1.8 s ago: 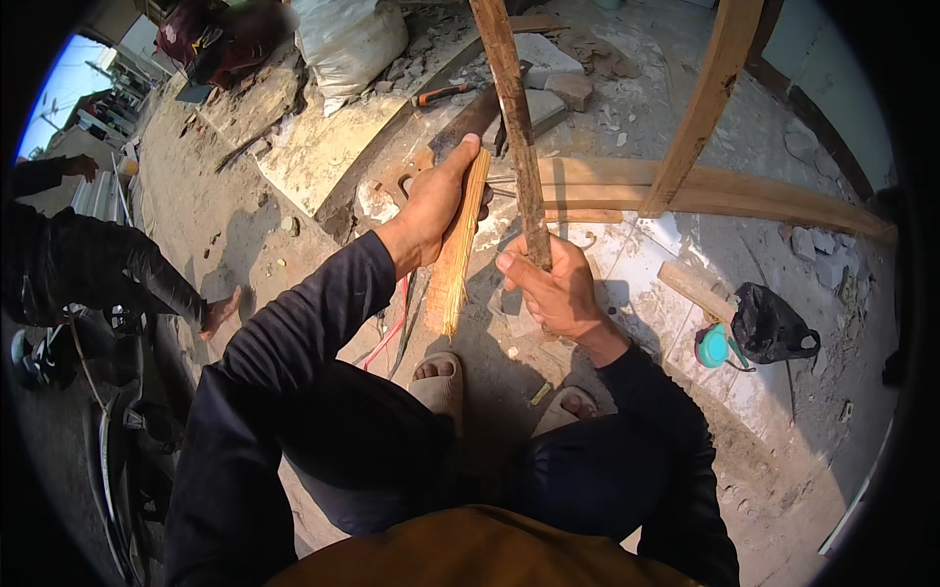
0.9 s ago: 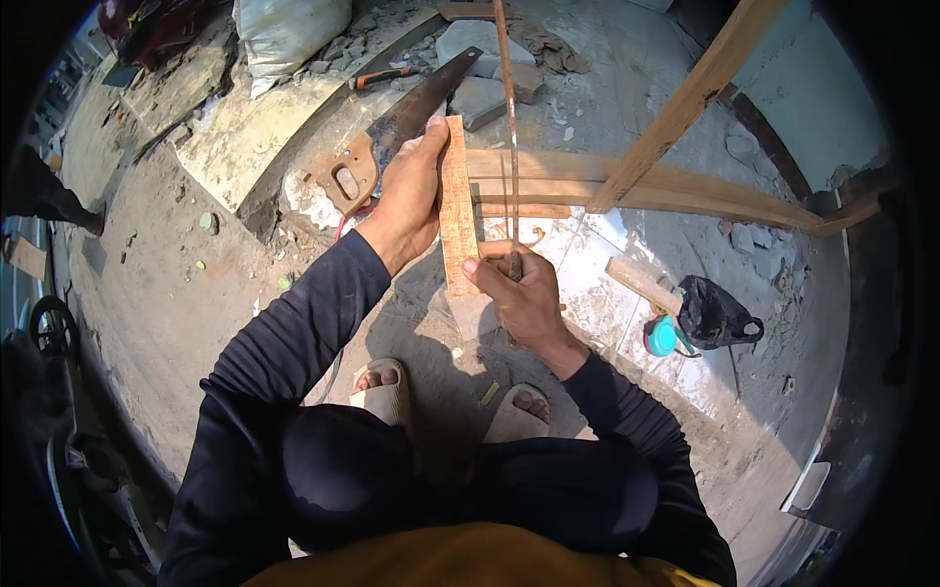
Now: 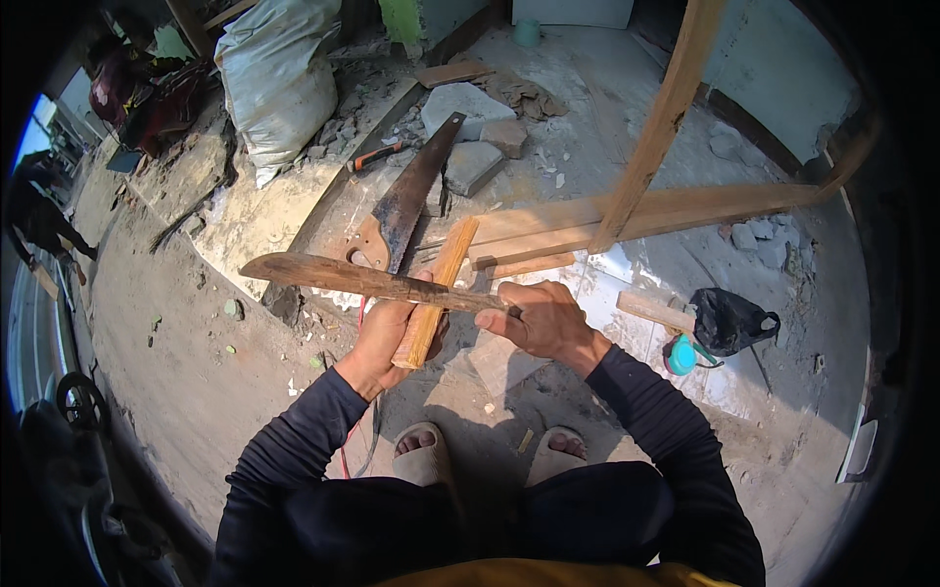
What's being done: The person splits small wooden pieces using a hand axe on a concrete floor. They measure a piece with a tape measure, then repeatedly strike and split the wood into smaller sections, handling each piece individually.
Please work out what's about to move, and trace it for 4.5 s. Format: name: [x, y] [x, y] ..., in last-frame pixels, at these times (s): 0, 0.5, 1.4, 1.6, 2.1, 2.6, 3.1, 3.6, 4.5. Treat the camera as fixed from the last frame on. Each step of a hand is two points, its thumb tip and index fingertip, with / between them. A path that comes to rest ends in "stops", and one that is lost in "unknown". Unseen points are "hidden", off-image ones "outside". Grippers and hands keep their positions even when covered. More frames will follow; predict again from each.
short wooden strip: [436, 293] [445, 304] [425, 278] [420, 261] [443, 286] [443, 266] [437, 322] [514, 294] [514, 258]
rusty machete: [385, 285] [476, 172] [437, 189] [392, 249] [463, 184] [534, 183] [624, 355] hidden hidden
left hand: [420, 273]/[440, 299] [429, 290]/[440, 270] [400, 257]/[437, 277] [401, 258]/[426, 275] [427, 277]/[452, 288] [428, 279]/[432, 274] [426, 356]/[416, 332] [487, 325]/[487, 289] [471, 282]/[462, 253]
right hand: [484, 327]/[523, 321] [515, 242]/[529, 259] [498, 277]/[506, 282] [487, 310]/[516, 307] [518, 254]/[545, 279] [568, 244]/[558, 268] [649, 413]/[663, 414] [596, 295]/[593, 287] [555, 252]/[563, 246]

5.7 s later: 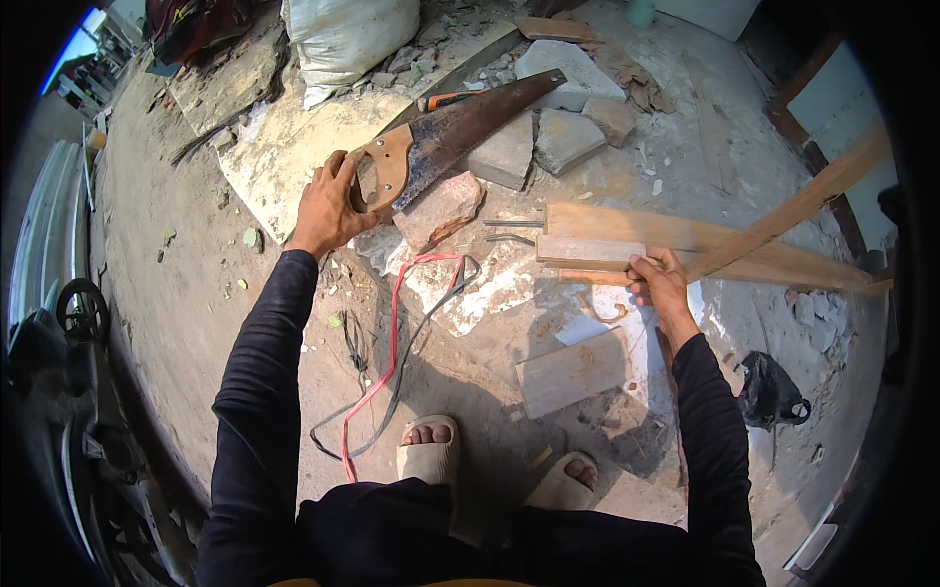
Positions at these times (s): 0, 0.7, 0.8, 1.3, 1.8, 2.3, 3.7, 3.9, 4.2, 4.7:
short wooden strip: [590, 252] [582, 250] [585, 253] [577, 249] [465, 285] [535, 351] [537, 333] [538, 330] [551, 351] [551, 351]
hand saw with wooden handle: [445, 139] [380, 116] stops
flat rectangular wooden board: [573, 373] [573, 373] [573, 373] [573, 373] [583, 317] [617, 203] stops
curved wood shaving: [608, 317] [608, 317] [608, 317] [608, 317] [598, 279] [529, 132] stops
left hand: [374, 220]/[362, 152] [480, 231]/[469, 205] [521, 241]/[507, 224] [533, 259]/[515, 238] [414, 302]/[410, 285] [490, 350]/[487, 315] [479, 347]/[482, 317] [493, 358]/[509, 330] [540, 353]/[554, 349] [531, 401]/[526, 410]
right hand: [632, 258]/[641, 256] [624, 256]/[629, 255] [624, 256]/[629, 255] [613, 327]/[624, 290] [574, 368]/[605, 296] [796, 380]/[791, 372] [814, 407]/[817, 405] [794, 367]/[799, 357] [556, 359]/[560, 340] [545, 402]/[542, 397]

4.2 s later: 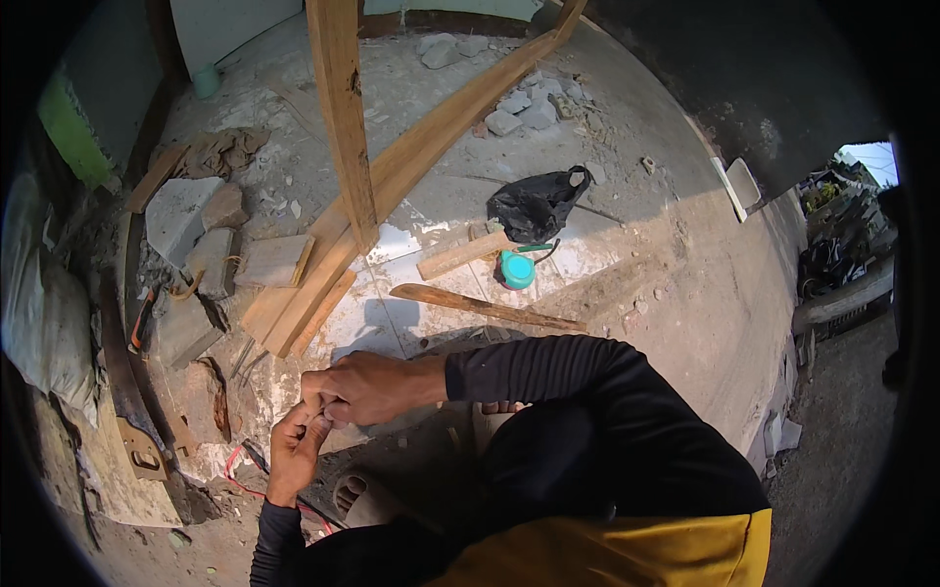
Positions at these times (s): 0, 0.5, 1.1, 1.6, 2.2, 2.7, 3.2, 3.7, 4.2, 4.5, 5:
short wooden strip: [347, 436] [347, 436] [347, 436] [347, 436] [347, 436] [347, 436] [347, 436] [347, 436] [331, 389] [321, 368] [314, 373]
hand axe with wooden handle: hidden hidden hidden hidden hidden hidden [546, 246] [536, 295] [556, 355] [541, 360] [510, 254]
left hand: [329, 418]/[336, 403] [378, 438]/[385, 444] [305, 395]/[307, 391] [337, 416]/[335, 399] [210, 368]/[215, 357] [154, 335]/[152, 327] [357, 339]/[355, 339] [364, 319]/[362, 318] [352, 377]/[349, 370] [340, 341]/[335, 336] [344, 369]/[339, 367]
right hand: [332, 416]/[319, 403] [381, 430]/[380, 427] [232, 309]/[223, 265] unknown

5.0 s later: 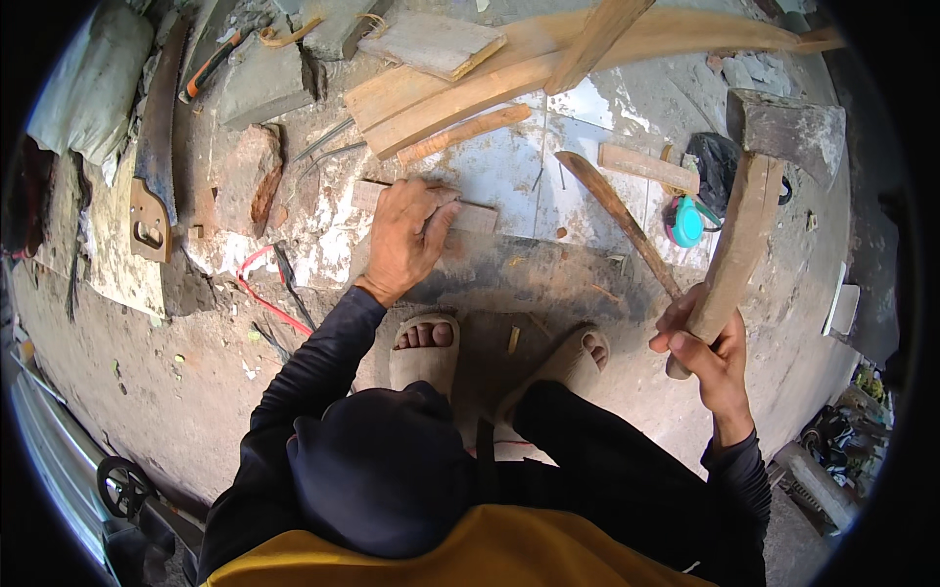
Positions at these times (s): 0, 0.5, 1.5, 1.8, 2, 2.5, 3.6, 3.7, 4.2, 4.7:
short wooden strip: [426, 207] [436, 170] [449, 212] [435, 188] [428, 191] [427, 191] [427, 192] [427, 193] [417, 197] [418, 207]
hand axe with wooden handle: [742, 235] [663, 238] [633, 247] [630, 241] [659, 238] [597, 224] [558, 223] [565, 225] [554, 226] [535, 244]
left hand: [453, 211]/[448, 204] [482, 173]/[484, 159] [415, 216]/[411, 209] [415, 181]/[411, 170] [465, 183]/[464, 174] [475, 184]/[477, 175] [475, 194]/[472, 182] [474, 195]/[472, 182] [464, 215]/[460, 184] [476, 214]/[465, 183]
right hand: [671, 332]/[677, 288] [633, 312]/[625, 279] [608, 303]/[610, 277] [608, 299]/[609, 270] [621, 296]/[618, 261] [585, 292]/[582, 248] [566, 281]/[579, 241] [566, 280]/[581, 238] [571, 275]/[582, 242] [562, 284]/[575, 247]

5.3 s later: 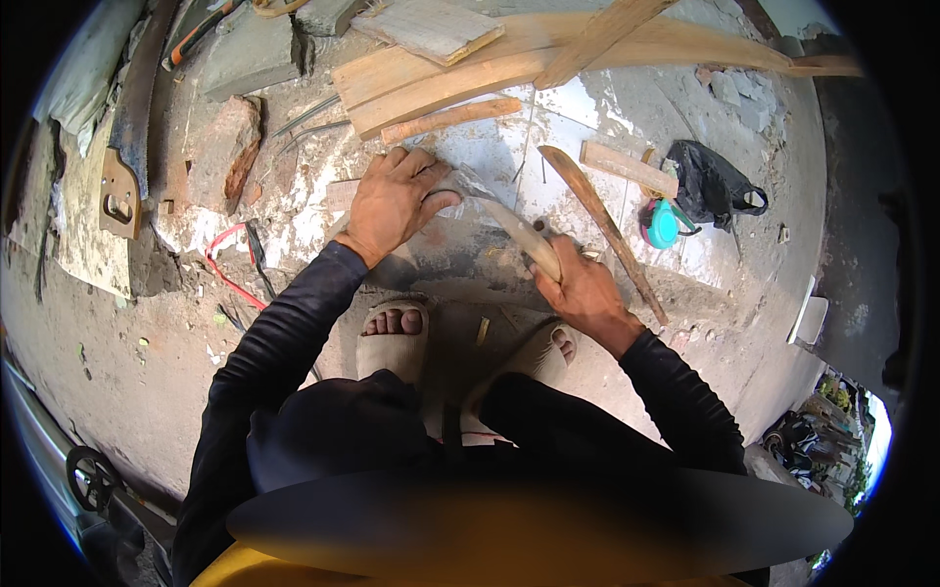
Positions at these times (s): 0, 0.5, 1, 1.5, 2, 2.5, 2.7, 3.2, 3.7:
short wooden strip: [394, 192] [416, 178] [420, 176] [415, 176] [415, 176] [415, 176] [415, 176] [418, 176] [431, 171]
hand axe with wooden handle: [519, 235] [550, 272] [557, 287] [557, 287] [557, 287] [549, 276] [546, 267] [570, 249] [553, 238]
left hand: [453, 203]/[443, 171] [454, 194]/[444, 153] [414, 198]/[406, 160] [436, 233]/[441, 202] [445, 234]/[464, 196] [401, 160]/[405, 152] [436, 206]/[439, 191] [432, 177]/[434, 165] [424, 171]/[429, 164]
right hand: [536, 270]/[553, 248] [543, 305]/[562, 311] [537, 178]/[548, 182] [539, 167]/[546, 160] [464, 214]/[470, 208] [560, 296]/[579, 265] [550, 306]/[570, 275] [573, 282]/[568, 259] [550, 281]/[547, 250]

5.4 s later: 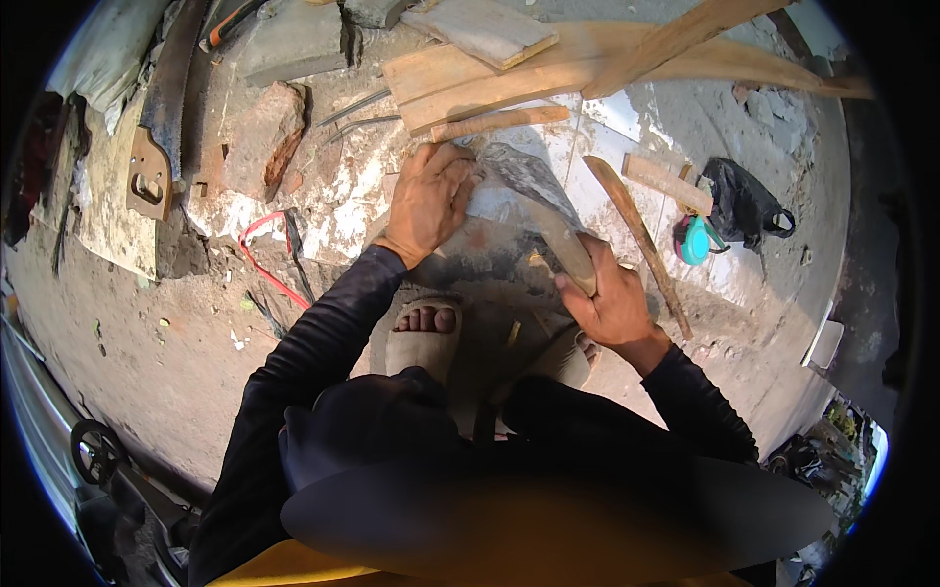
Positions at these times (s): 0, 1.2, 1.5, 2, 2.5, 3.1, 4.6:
short wooden strip: [448, 191] [442, 178] [400, 192] [363, 202] stops
hand axe with wooden handle: [558, 239] [571, 269] [584, 277] stops
short wooden strip: [667, 183] [667, 183] [662, 181] [632, 189] [422, 205] [509, 189] [501, 198]
left hand: [469, 182]/[470, 167] [416, 199]/[428, 164] [371, 215]/[375, 177] [527, 201]/[550, 135] [393, 256]/[369, 214] [478, 231]/[461, 178] [467, 251]/[467, 248]
right hand: [561, 276]/[575, 233] [581, 301]/[594, 296] [671, 207]/[686, 178] [659, 216]/[668, 180] [577, 176]/[579, 167] [616, 164]/[611, 172] [494, 271]/[508, 212]

